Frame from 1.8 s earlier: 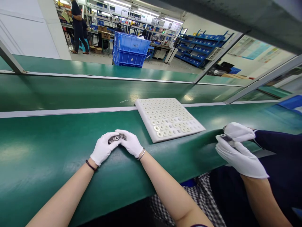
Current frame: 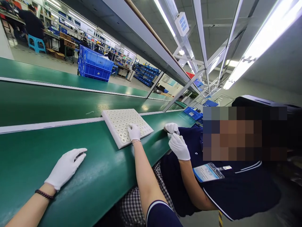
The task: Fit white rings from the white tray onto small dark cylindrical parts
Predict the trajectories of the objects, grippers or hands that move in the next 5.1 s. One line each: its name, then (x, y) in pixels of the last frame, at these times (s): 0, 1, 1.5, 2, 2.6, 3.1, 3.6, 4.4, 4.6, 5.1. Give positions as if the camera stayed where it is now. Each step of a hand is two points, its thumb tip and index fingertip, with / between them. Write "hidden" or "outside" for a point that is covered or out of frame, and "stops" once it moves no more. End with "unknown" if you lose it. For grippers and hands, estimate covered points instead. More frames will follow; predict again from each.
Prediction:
dark cylindrical part with white ring: hidden hidden hidden hidden (81, 149) (76, 150) (82, 149) (79, 150) (80, 152) (88, 143)
left hand: (85, 154)/(86, 152) (85, 155)/(86, 152) (85, 155)/(87, 151) (88, 155)/(88, 145) (80, 147)/(80, 149) (69, 146)/(76, 149) (78, 148)/(80, 146) (84, 152)/(81, 147) (84, 152)/(82, 147) (76, 148)/(78, 148)
right hand: (128, 126)/(128, 125) (134, 125)/(136, 126) unknown

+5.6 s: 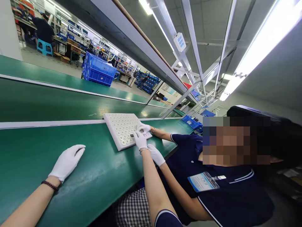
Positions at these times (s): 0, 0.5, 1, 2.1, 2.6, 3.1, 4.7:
dark cylindrical part with white ring: hidden hidden hidden hidden (130, 133) hidden (79, 152)
left hand: (84, 148)/(86, 148) (85, 149)/(86, 149) (85, 151)/(86, 150) (85, 151)/(87, 150) (89, 151)/(89, 148) (86, 148)/(85, 148) (80, 144)/(80, 156)
right hand: (135, 132)/(134, 132) (129, 138)/(130, 134) (138, 137)/(142, 136) unknown

